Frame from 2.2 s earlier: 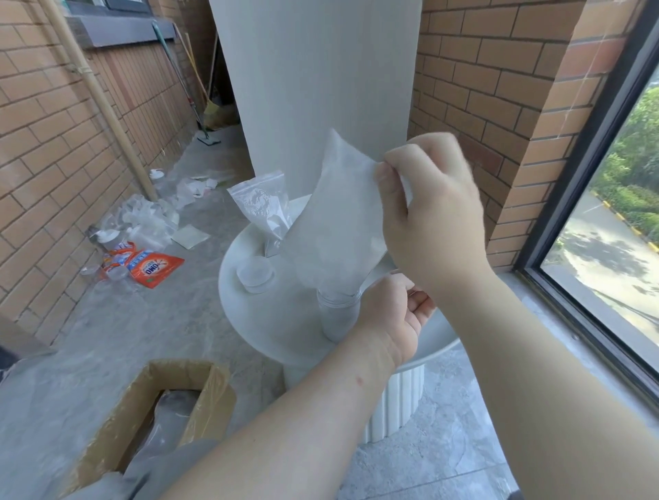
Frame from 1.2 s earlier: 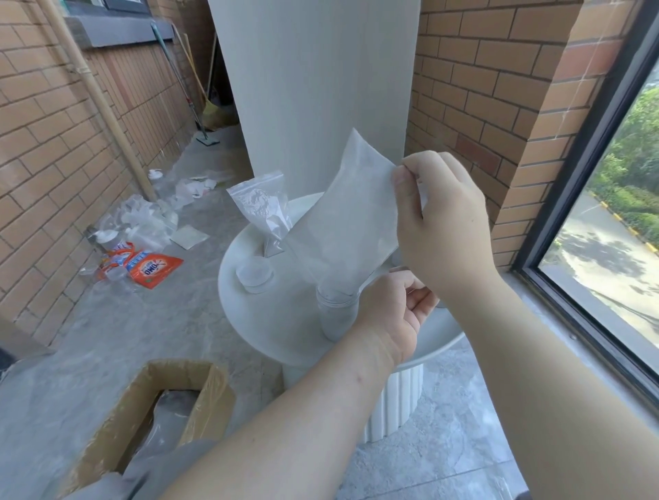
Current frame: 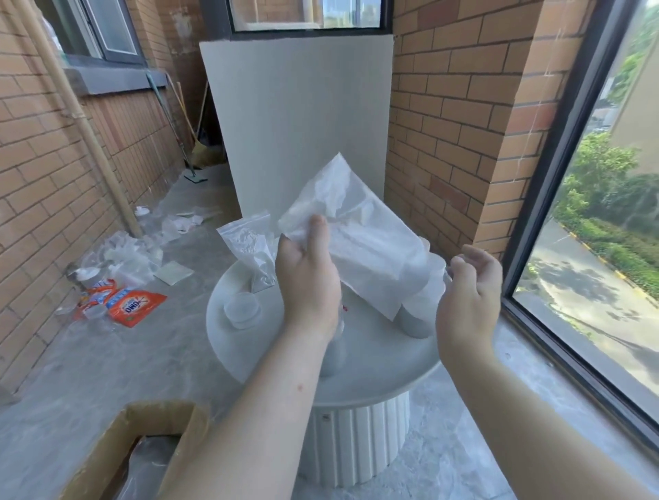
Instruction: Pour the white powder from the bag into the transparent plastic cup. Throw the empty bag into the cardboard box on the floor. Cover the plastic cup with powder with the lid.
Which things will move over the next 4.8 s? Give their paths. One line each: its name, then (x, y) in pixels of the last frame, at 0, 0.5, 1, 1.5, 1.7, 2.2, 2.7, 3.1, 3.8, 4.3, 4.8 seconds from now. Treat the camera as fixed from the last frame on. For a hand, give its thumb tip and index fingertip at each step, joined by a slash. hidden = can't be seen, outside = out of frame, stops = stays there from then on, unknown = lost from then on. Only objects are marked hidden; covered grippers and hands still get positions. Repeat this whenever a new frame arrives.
translucent plastic zip bag: (360, 235) (305, 287) (131, 352) (119, 440) (112, 450) (121, 469) stops
transparent plastic cup: (335, 353) (335, 353) (335, 353) (335, 353) (335, 353) (335, 353) (335, 353) (335, 353) (330, 323) (354, 298) (359, 303)
round translucent plastic lid: (242, 308) (242, 308) (242, 308) (242, 308) (242, 308) (242, 308) hidden hidden hidden (353, 257) hidden
left hand: (317, 214)/(323, 216) (262, 245)/(270, 237) (83, 309)/(91, 314) (40, 428)/(49, 413) (30, 446)/(39, 432) (28, 439)/(49, 431) (254, 307)/(248, 291) (272, 299)/(252, 280) (264, 253)/(251, 247) (377, 247)/(340, 247) (361, 244)/(333, 266)
right hand: (458, 258)/(459, 245) (322, 216)/(315, 233) (159, 327)/(179, 340) (134, 429)/(134, 435) (121, 461)/(122, 462) (124, 456)/(104, 451) (297, 284)/(310, 275) (314, 333)/(337, 304) (317, 348)/(340, 333) (335, 315)/(353, 300) (330, 319)/(345, 278)

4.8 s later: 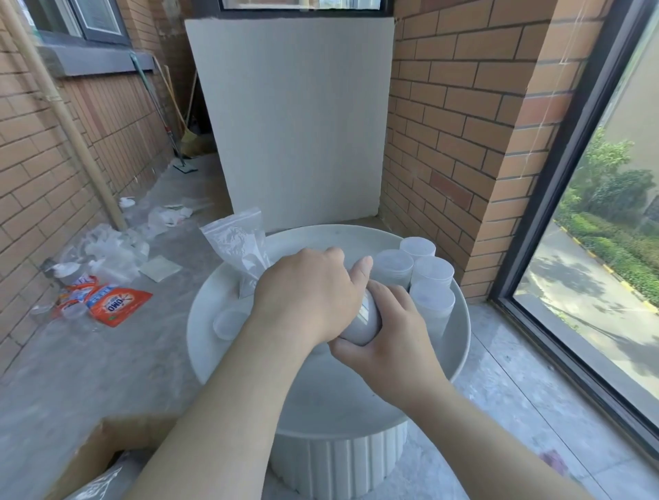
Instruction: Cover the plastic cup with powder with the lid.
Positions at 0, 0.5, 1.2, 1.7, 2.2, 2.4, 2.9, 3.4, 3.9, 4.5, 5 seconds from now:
transparent plastic cup: (360, 320) (355, 322) (358, 315) (357, 317) (358, 326) (362, 334) (378, 300) (375, 279) (373, 285) (370, 294) (370, 294)
round translucent plastic lid: hidden hidden (344, 281) (345, 281) (358, 307) (362, 318) (382, 285) (382, 267) stops
left hand: (364, 253)/(331, 277) (346, 255)/(319, 277) (369, 270)/(355, 278) (373, 296)/(363, 271) (373, 329)/(365, 276) (354, 281)/(346, 266) (317, 261)/(313, 269) (309, 255)/(296, 285) (313, 251)/(312, 276) (279, 250)/(283, 281) (257, 256)/(249, 250)
right hand: (328, 339)/(344, 291) (337, 341)/(350, 292) (336, 336)/(353, 303) (333, 338)/(349, 312) (335, 343)/(362, 292) (346, 354)/(363, 298) (390, 347)/(374, 325) (378, 312)/(385, 260) (381, 299)/(383, 250) (382, 304)/(351, 290) (369, 273)/(352, 265)

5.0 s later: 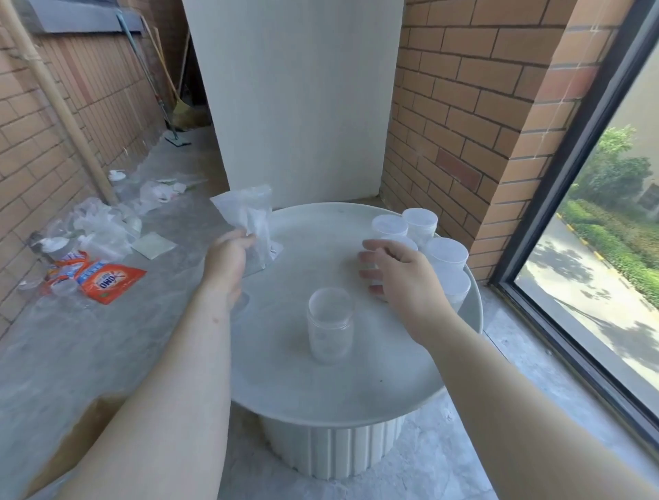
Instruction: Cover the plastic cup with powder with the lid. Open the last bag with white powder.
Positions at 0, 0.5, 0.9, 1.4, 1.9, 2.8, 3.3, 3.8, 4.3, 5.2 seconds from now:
zip bag of white powder: (248, 225) (258, 227) (276, 235) (335, 257) (335, 277) (342, 301) (339, 304) (340, 305) stops
left hand: (258, 234)/(248, 227) (261, 236)/(250, 218) (273, 224)/(273, 227) (304, 235)/(311, 241) (310, 244)/(320, 242) (345, 244)/(326, 243) (336, 247)/(325, 246) (325, 250)/(322, 239) (323, 250)/(321, 232) (347, 257)/(329, 241)
right hand: (381, 253)/(362, 245) (389, 242)/(369, 241) (388, 236)/(369, 230) (356, 261)/(330, 299) (373, 225)/(381, 226) (347, 257)/(342, 282) (341, 260)/(328, 275) (336, 265)/(328, 274) (344, 266)/(349, 286) (344, 266)/(365, 296)

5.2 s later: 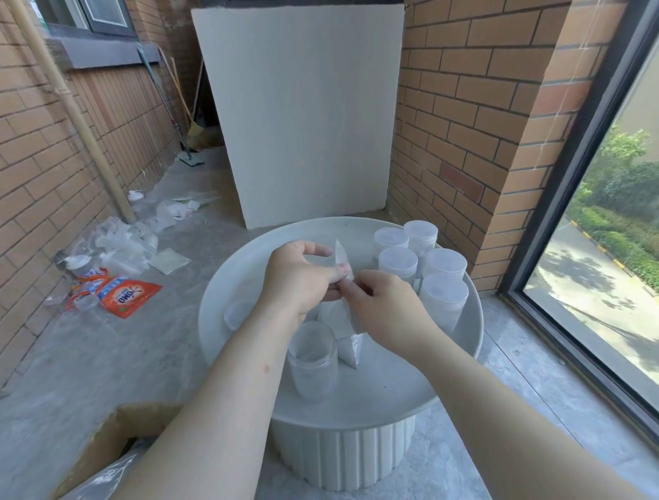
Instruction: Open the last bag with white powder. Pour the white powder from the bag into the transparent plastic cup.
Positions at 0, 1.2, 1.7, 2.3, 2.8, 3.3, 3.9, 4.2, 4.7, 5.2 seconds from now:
zip bag of white powder: (343, 314) (355, 286) (421, 260) (414, 258) (389, 273) (407, 256) (407, 252) (384, 266) (370, 270) (362, 271)
transparent plastic cup: (313, 361) (313, 361) (313, 361) (313, 361) (313, 361) (317, 344) (317, 333) stops
left hand: (348, 268)/(332, 253) (311, 242)/(310, 221) (384, 177)/(382, 157) (364, 241)/(353, 210) (318, 255)/(306, 243) (333, 356)/(320, 292) (421, 341)/(416, 321) (426, 333)/(436, 306) (414, 324)/(419, 292) (411, 322)/(422, 291)
right hand: (346, 276)/(365, 304) (408, 253)/(419, 278) (447, 262)/(418, 279) (469, 252)/(434, 260) (485, 254)/(431, 269) (510, 242)/(462, 276) (499, 223)/(467, 250) (466, 229)/(449, 255) (442, 229)/(434, 258) (434, 231)/(429, 264)

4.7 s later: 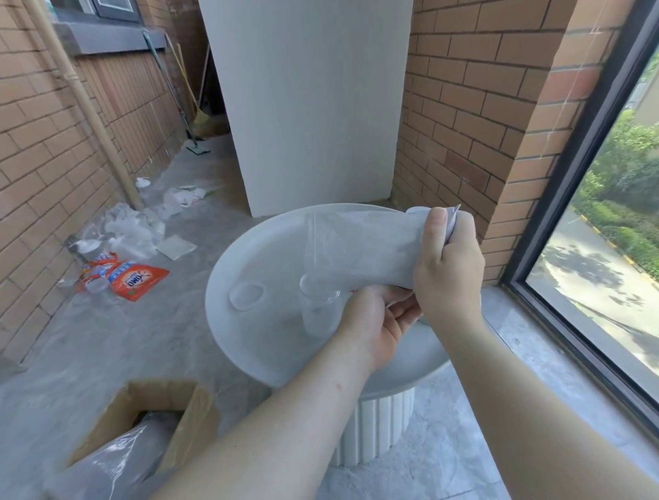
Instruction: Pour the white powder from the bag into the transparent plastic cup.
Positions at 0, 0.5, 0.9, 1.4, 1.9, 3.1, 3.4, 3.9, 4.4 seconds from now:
zip bag of white powder: (371, 249) (363, 250) (363, 253) (365, 254) (366, 253) (360, 247) (356, 247) (350, 244) (343, 242)
left hand: (412, 302)/(418, 272) (410, 300)/(420, 270) (403, 307)/(416, 273) (403, 308)/(415, 274) (402, 304)/(415, 275) (410, 299)/(419, 268) (411, 295)/(413, 266) (409, 291)/(412, 259) (406, 291)/(405, 261)
right hand: (441, 210)/(433, 239) (433, 211)/(428, 243) (437, 211)/(417, 226) (443, 212)/(421, 231) (466, 219)/(420, 214) (430, 210)/(416, 220) (419, 213)/(408, 220) (413, 213)/(401, 223) (404, 208)/(393, 220)

